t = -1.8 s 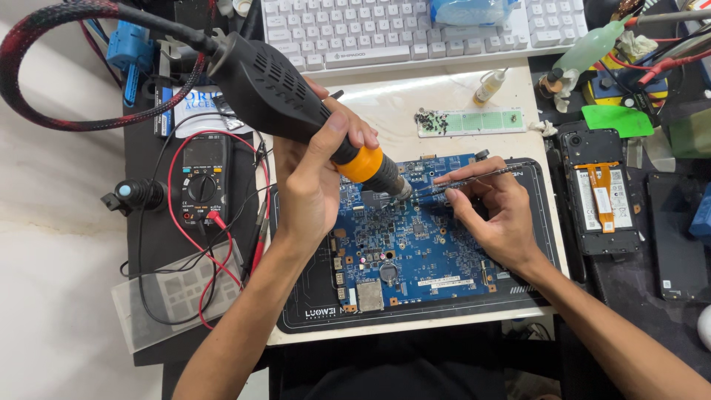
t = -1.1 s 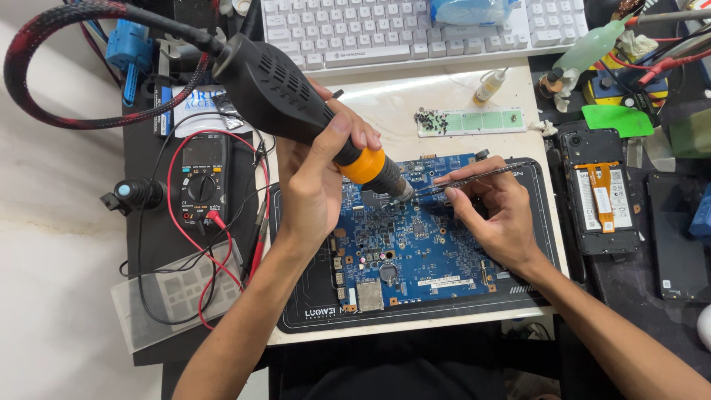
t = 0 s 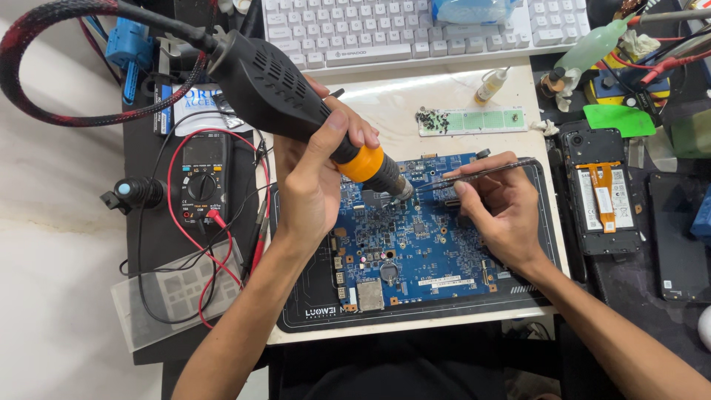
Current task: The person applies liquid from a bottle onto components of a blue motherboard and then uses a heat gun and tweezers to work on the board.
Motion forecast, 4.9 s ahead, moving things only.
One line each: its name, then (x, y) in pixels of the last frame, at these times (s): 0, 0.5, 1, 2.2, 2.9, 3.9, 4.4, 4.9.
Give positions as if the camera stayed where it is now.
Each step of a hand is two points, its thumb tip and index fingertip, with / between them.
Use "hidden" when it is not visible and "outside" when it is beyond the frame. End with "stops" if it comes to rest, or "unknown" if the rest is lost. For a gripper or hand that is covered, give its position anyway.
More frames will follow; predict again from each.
left hand: (337, 120)/(327, 91) (340, 123)/(329, 95) (339, 120)/(328, 95) (345, 125)/(335, 97) (347, 124)/(335, 102) (350, 124)/(337, 96) (353, 127)/(339, 95) (351, 124)/(339, 101)

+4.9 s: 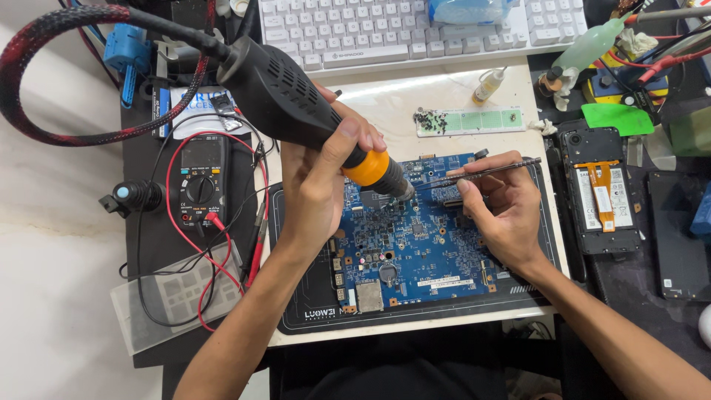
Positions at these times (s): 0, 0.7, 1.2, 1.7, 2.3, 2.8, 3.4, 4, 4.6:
thin metal tweezers: (482, 172) (482, 172) (481, 173) (481, 173) (481, 173) (482, 173) (475, 176) (468, 179) (468, 179)
right hand: (463, 185)/(473, 170) (463, 187)/(471, 171) (463, 186)/(472, 171) (463, 187)/(471, 170) (462, 187)/(471, 171) (463, 187)/(472, 170) (460, 190)/(469, 173) (453, 193)/(458, 177) (453, 193)/(457, 178)

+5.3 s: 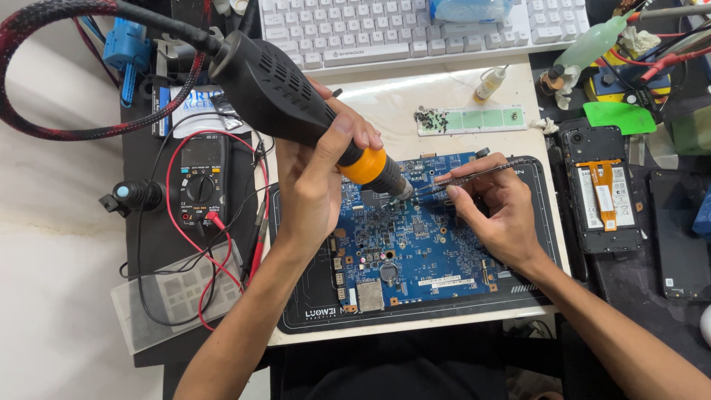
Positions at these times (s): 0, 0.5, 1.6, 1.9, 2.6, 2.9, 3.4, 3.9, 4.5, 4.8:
thin metal tweezers: (469, 178) (469, 177) (470, 179) (469, 179) (470, 178) (471, 178) (473, 177) (480, 174) (488, 168) (490, 165)
right hand: (453, 192)/(458, 176) (454, 191)/(458, 175) (455, 190)/(463, 177) (455, 192)/(460, 178) (454, 192)/(462, 177) (456, 191)/(464, 176) (457, 191)/(464, 176) (469, 188)/(473, 171) (474, 186)/(472, 171) (477, 180)/(476, 167)

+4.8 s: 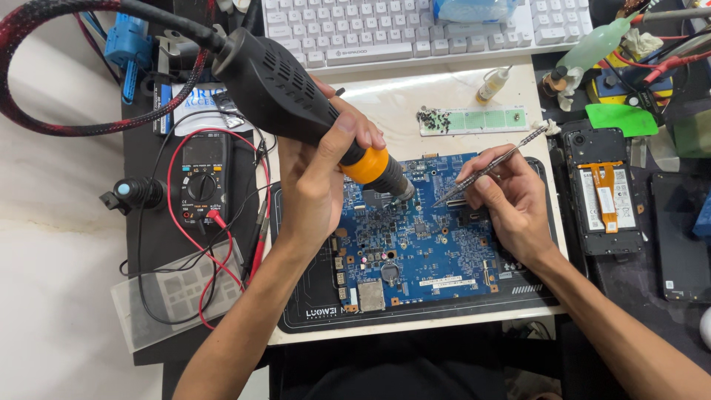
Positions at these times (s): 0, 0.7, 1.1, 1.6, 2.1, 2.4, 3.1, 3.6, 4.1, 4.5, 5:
thin metal tweezers: (492, 166) (480, 171) (470, 183) stops
right hand: (478, 181)/(477, 168) (463, 187)/(466, 173) (457, 196)/(457, 180) stops

